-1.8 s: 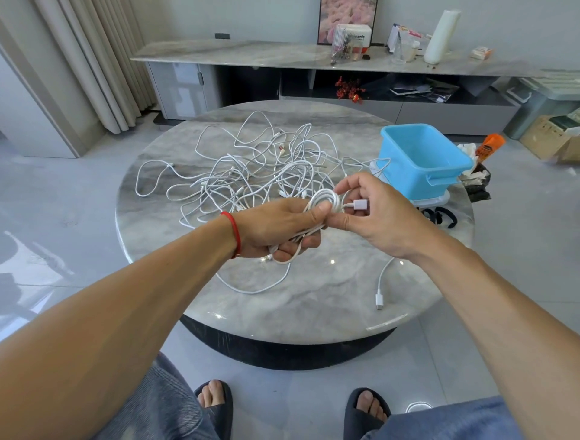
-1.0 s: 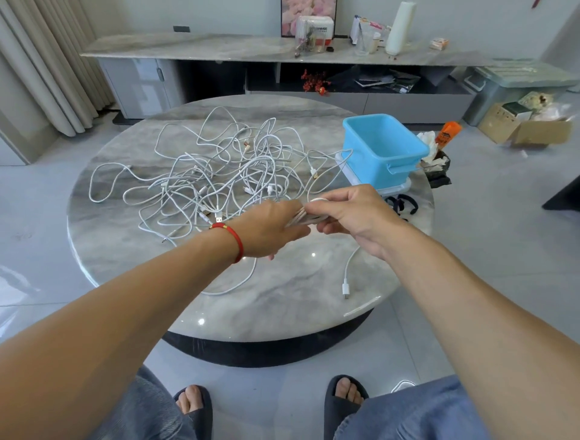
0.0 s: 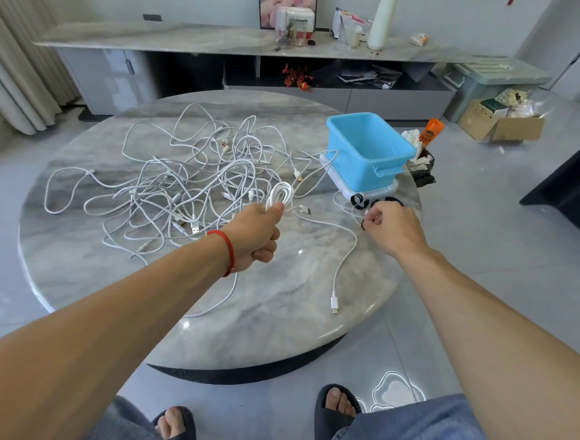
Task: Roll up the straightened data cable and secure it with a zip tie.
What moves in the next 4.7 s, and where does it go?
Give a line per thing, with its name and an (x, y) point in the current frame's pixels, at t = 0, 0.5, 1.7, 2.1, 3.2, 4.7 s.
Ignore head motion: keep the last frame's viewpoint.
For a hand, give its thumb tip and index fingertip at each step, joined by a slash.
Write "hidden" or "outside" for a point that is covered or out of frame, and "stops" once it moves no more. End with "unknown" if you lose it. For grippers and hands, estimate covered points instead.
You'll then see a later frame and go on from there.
white data cable: (277, 199) (278, 200) (276, 191) (282, 184) (304, 237) (290, 243)
thin white zip tie: hidden (352, 214) (282, 214) (275, 212) (292, 204) (271, 207)
left hand: (282, 203)/(273, 220) (282, 205)/(269, 220) (278, 201)/(277, 222) (270, 174)/(264, 205) (291, 220)/(298, 241) (277, 217)/(284, 244)
right hand: (367, 224)/(366, 225) (357, 211)/(358, 216) (287, 208)/(286, 225) (281, 207)/(281, 235) (303, 200)/(298, 198) (293, 227)/(290, 207)

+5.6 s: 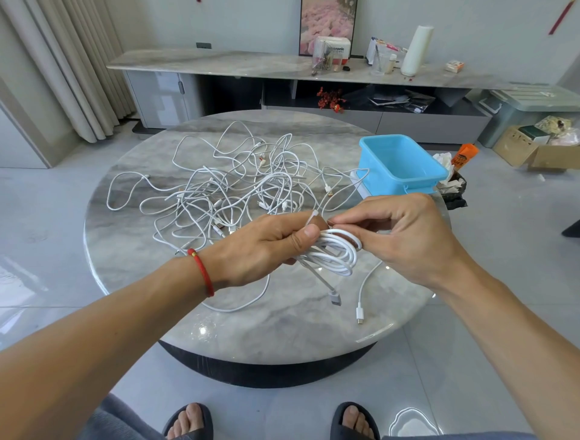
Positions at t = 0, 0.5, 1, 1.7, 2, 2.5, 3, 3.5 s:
white data cable: (328, 250) (327, 253) (328, 257) (331, 265) (326, 253) (307, 249) (338, 292) (330, 252)
thin white zip tie: (314, 216) (316, 219) (317, 223) (316, 232) (320, 234) (301, 231) (330, 264) hidden
left hand: (317, 225)/(317, 244) (319, 228)/(330, 248) (319, 233)/(329, 252) (333, 256)/(321, 234) (327, 267)/(304, 244) (302, 254)/(281, 239) (325, 289)/(302, 279) (324, 271)/(305, 257)
right hand: (337, 229)/(331, 217) (334, 230)/(328, 217) (332, 232)/(328, 216) (316, 210)/(312, 213) (340, 190)/(331, 198) (322, 193)/(317, 204) (347, 188)/(339, 195) (346, 216)/(343, 219)

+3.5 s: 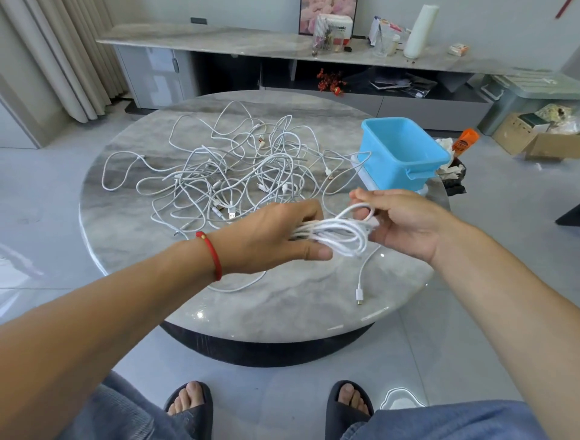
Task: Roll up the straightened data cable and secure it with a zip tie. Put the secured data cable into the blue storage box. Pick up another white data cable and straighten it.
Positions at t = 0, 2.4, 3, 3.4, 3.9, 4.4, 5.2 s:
white data cable: (333, 232) (398, 155) stops
white data cable: (370, 256) (370, 256) (370, 256) (370, 256) (370, 256) (322, 232) (358, 253)
left hand: (328, 250)/(308, 237) (388, 122)/(390, 122) (351, 143)/(366, 141) (326, 149)/(339, 145) (282, 228)/(295, 228) (326, 229)/(320, 249) (327, 280)/(344, 285)
right hand: (349, 197)/(346, 200) (404, 162)/(411, 156) (415, 154)/(414, 149) (408, 130)/(404, 128) (367, 249)/(361, 237) (328, 260)/(320, 237) (359, 201)/(343, 209)

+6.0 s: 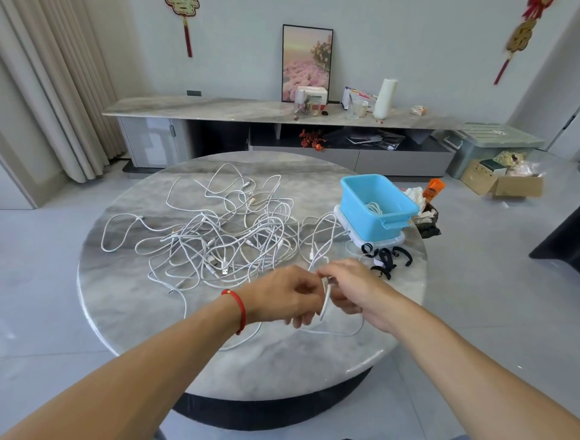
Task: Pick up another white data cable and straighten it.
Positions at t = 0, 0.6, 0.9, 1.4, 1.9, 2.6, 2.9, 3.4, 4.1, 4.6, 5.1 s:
white data cable: (326, 295) (355, 252) (353, 237) (333, 291) (333, 312) (369, 226) (379, 232) (369, 290) (337, 248) (368, 249) (295, 329)
left hand: (316, 303)/(314, 313) (302, 258)/(299, 266) (313, 269)/(311, 270) (278, 269)/(294, 233) (271, 240)/(282, 233) (282, 254)/(270, 226) (313, 278)/(294, 222) (275, 249)/(281, 248) (252, 250)/(262, 229) (250, 294)/(265, 245) (243, 298)/(261, 241)
right hand: (318, 269)/(317, 282) (376, 212)/(355, 240) (390, 198)/(379, 228) (322, 266)/(337, 277) (340, 303)/(340, 301) (375, 200)/(369, 214) (385, 214)/(382, 215) (348, 267)/(363, 283) (332, 209)/(319, 225) (377, 192)/(377, 216) (278, 333)/(283, 329)

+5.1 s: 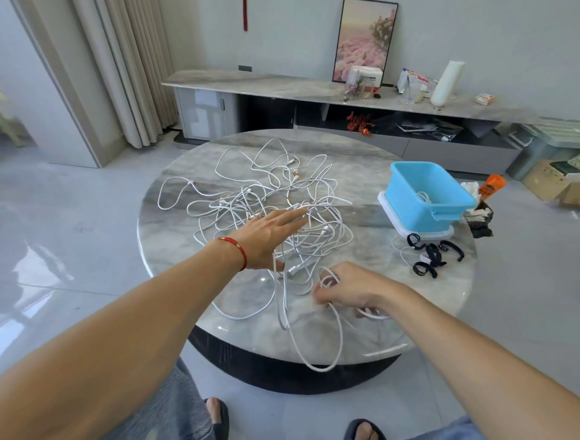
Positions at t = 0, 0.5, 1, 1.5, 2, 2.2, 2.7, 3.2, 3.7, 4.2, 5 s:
white data cable: (331, 304) (305, 342) (314, 309) (391, 233) (369, 244) (357, 266) (388, 230) (362, 283) (382, 242) (372, 246) (418, 270)
left hand: (283, 267)/(306, 215) (291, 248)/(286, 209) (278, 237)/(279, 212) (257, 263)/(298, 206) (313, 240)/(320, 228) (309, 235)/(306, 232) (286, 230)/(298, 214) (271, 224)/(287, 192) (274, 225)/(293, 195) (298, 228)/(304, 194) (310, 298)/(347, 238)
right hand: (316, 303)/(320, 301) (268, 327)/(277, 325) (283, 287)/(296, 296) (375, 202)/(374, 212) (350, 201)/(367, 216) (337, 262)/(350, 258) (381, 187)/(397, 210) (344, 267)/(362, 273) (362, 209)/(371, 219) (355, 214)/(372, 225) (393, 224)/(412, 237)

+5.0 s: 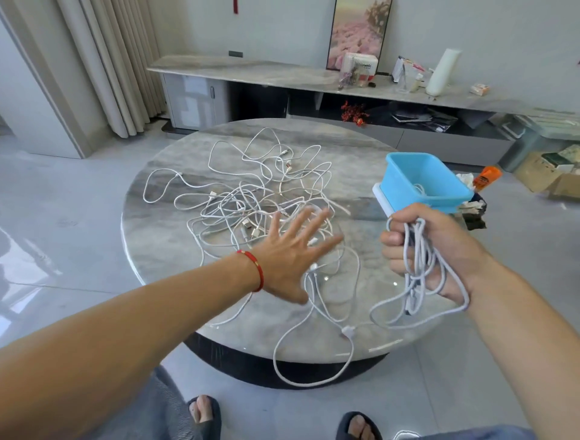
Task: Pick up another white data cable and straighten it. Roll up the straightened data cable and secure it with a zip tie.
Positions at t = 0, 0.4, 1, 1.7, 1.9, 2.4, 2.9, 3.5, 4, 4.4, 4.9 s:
white data cable: (417, 268) (415, 249) (438, 231) (359, 358) (339, 317) (382, 300) (379, 324) (371, 319) (367, 314) (334, 298) (328, 299)
tangled pile of white cables: (254, 201) (263, 200) (264, 189) stops
left hand: (303, 295)/(342, 232) (325, 272)/(337, 247) (312, 252)/(340, 217) (301, 186)/(296, 210) (297, 193)/(305, 211) (284, 207)/(300, 210) (311, 214)/(325, 224) (326, 225)/(324, 248) (330, 241)/(330, 262) (322, 234)/(321, 253) (336, 232)/(336, 248)
right hand: (390, 219)/(411, 232) (406, 201)/(419, 216) (447, 178)/(456, 194) (333, 364)/(317, 354) (345, 330)/(305, 299) (337, 236)/(330, 245) (319, 259)/(317, 270) (329, 241)/(331, 259) (334, 245)/(347, 238) (346, 233)/(348, 240) (349, 218)/(350, 218)

